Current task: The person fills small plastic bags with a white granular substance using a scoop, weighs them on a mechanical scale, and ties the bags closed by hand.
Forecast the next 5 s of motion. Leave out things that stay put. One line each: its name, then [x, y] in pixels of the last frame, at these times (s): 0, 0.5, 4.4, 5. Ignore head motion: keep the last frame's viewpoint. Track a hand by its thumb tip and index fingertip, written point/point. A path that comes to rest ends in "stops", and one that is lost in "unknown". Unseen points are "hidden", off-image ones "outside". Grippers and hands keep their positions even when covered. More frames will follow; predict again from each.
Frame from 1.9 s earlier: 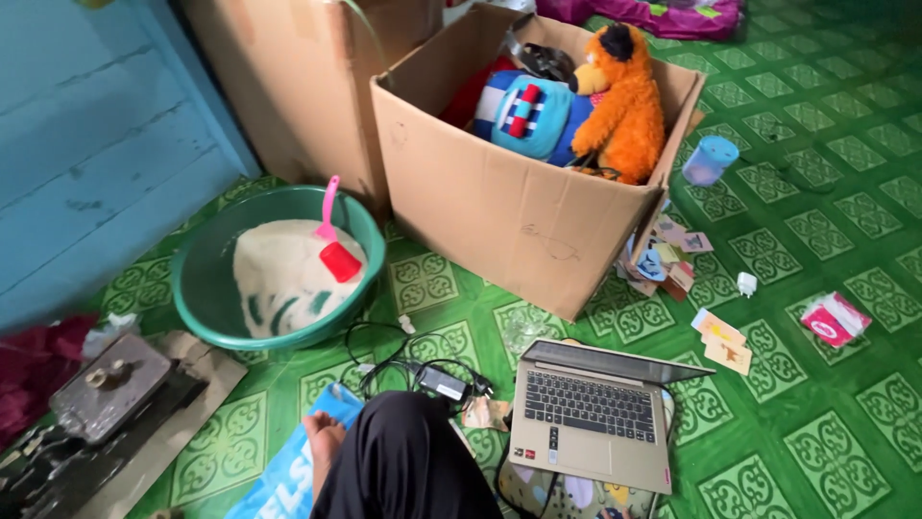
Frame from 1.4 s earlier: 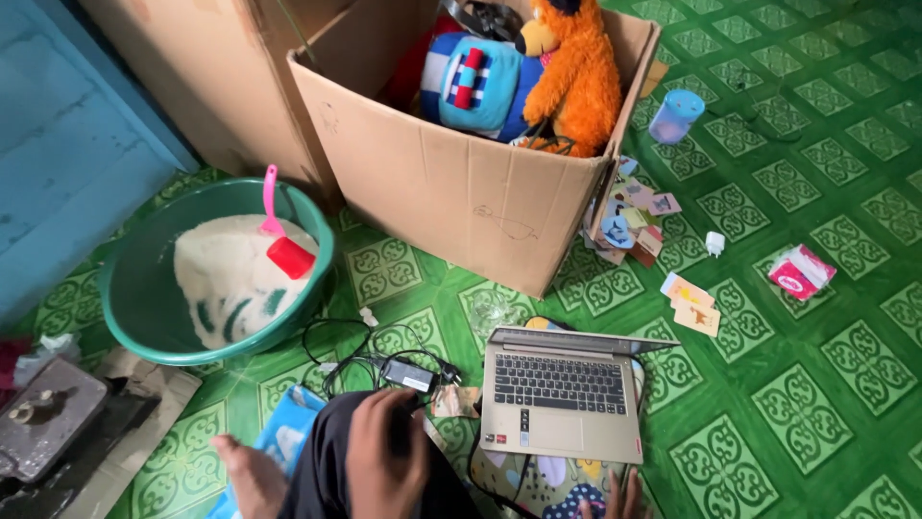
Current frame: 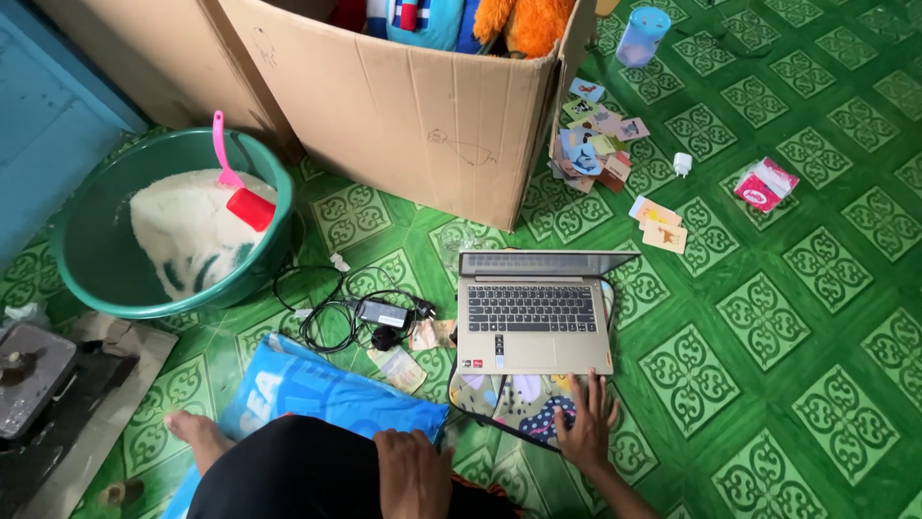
left hand: [455, 452]/[420, 461] [174, 410]/[181, 416] [247, 288]/[259, 278] outside
right hand: [558, 407]/[571, 373] [581, 448]/[606, 422] outside outside

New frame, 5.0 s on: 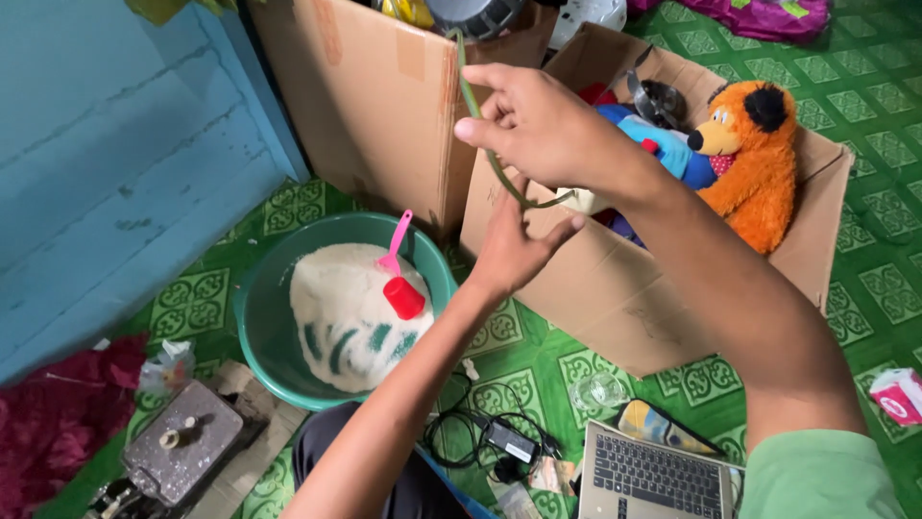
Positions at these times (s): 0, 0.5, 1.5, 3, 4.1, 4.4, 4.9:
cream power strip with red switch: [579, 199] [546, 278] [491, 409] [435, 440] [433, 445] [431, 443] [427, 438]
black laptop charger with cable: [511, 441] [511, 441] hidden [510, 444] [472, 443] [458, 453] [449, 446]
left hand: [578, 222]/[544, 181] [573, 260]/[553, 230] [470, 367]/[461, 335] [415, 409]/[452, 417] [419, 416]/[444, 409] [422, 417]/[440, 402] [418, 418]/[435, 402]
right hand: [464, 128]/[465, 67] [438, 154]/[453, 128] [487, 391]/[474, 347] [526, 421]/[541, 411] [468, 457]/[468, 422] [449, 467]/[456, 450] [440, 457]/[453, 442]

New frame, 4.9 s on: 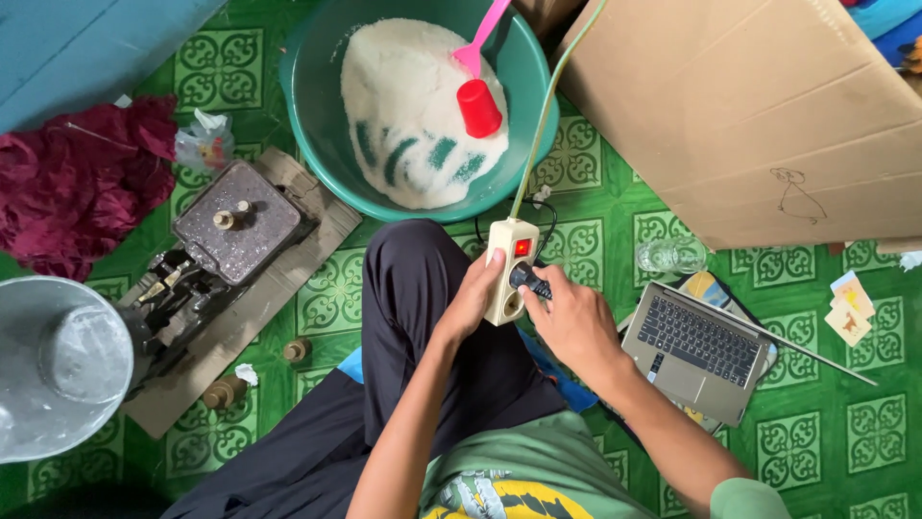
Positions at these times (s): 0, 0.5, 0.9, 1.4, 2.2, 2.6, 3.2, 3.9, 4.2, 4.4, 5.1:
cream power strip with red switch: [509, 271] [500, 267] [496, 263] [497, 260] [807, 108] outside outside hidden hidden hidden hidden
black laptop charger with cable: [530, 283] [513, 269] [505, 261] [510, 257] [605, 285] [594, 285] [592, 284] [567, 282] stops
left hand: [507, 249]/[518, 235] [499, 241]/[518, 240] [494, 235]/[514, 242] [495, 239]/[511, 236] [487, 247]/[516, 232] [492, 247]/[517, 235] [493, 250]/[517, 236] [496, 252]/[515, 236] [501, 255]/[518, 238] stops
right hand: [523, 292]/[538, 280] [508, 280]/[524, 266] [503, 275]/[515, 254] [507, 269]/[518, 252] [866, 121]/[832, 80] outside [831, 35]/[874, 16] [607, 262]/[600, 267] [604, 283]/[603, 282] [602, 244]/[611, 227] [634, 276]/[620, 265]

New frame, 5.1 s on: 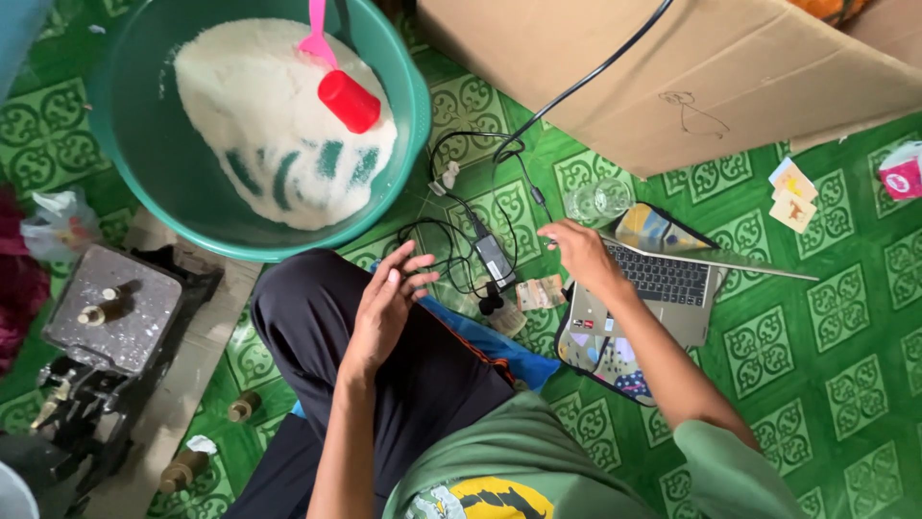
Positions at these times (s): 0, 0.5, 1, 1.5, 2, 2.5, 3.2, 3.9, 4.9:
right hand: [556, 237]/[539, 229] [550, 258]/[532, 268] [567, 226]/[568, 232] [573, 223]/[573, 232] [574, 225]/[575, 233] [570, 234]/[575, 244] [573, 232]/[578, 239] [547, 287]/[554, 289] [565, 274]/[572, 283]

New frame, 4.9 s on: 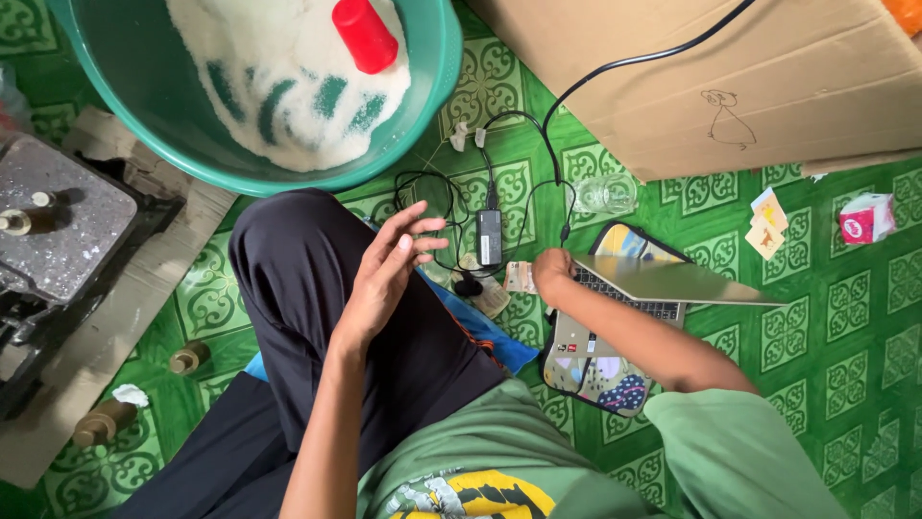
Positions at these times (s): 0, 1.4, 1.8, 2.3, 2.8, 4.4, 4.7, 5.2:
silver laptop: [637, 296] [618, 302] [617, 302] [618, 305] [620, 306] hidden hidden hidden
left hand: [407, 237]/[423, 202] [404, 236]/[420, 201] [404, 237]/[418, 201] [403, 239]/[417, 203] [404, 238]/[418, 203] outside outside outside
right hand: [550, 269]/[554, 279] [543, 273]/[570, 262] [541, 267]/[570, 259] [549, 266]/[573, 259] [552, 265]/[575, 257] [181, 332]/[193, 329] [184, 326]/[191, 324] [213, 252]/[229, 237]

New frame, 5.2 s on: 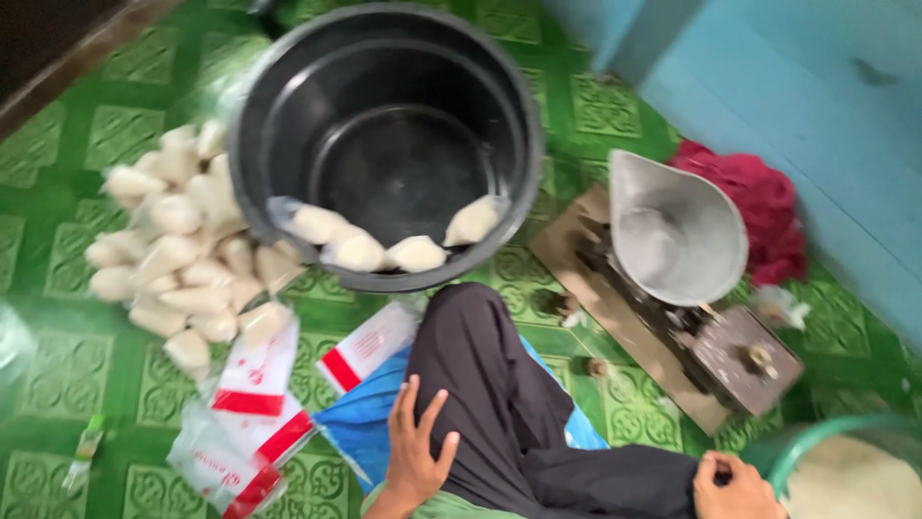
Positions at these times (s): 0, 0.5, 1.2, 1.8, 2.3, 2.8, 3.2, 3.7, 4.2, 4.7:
small plastic bag of white granules: [311, 222] [311, 222] [311, 222] [313, 231] [280, 177] [315, 239] [460, 432] [489, 471] [546, 503] [493, 413]
left hand: [454, 434]/[444, 393] [398, 373]/[394, 371] [411, 379]/[400, 373] unknown
right hand: [711, 458]/[710, 462] [543, 327]/[542, 324] [313, 237]/[326, 227] [327, 230]/[350, 240] [316, 175]/[313, 179] [391, 199]/[370, 202] [520, 389]/[524, 398] [563, 451]/[546, 458] [639, 481]/[622, 475] [657, 376]/[631, 373]

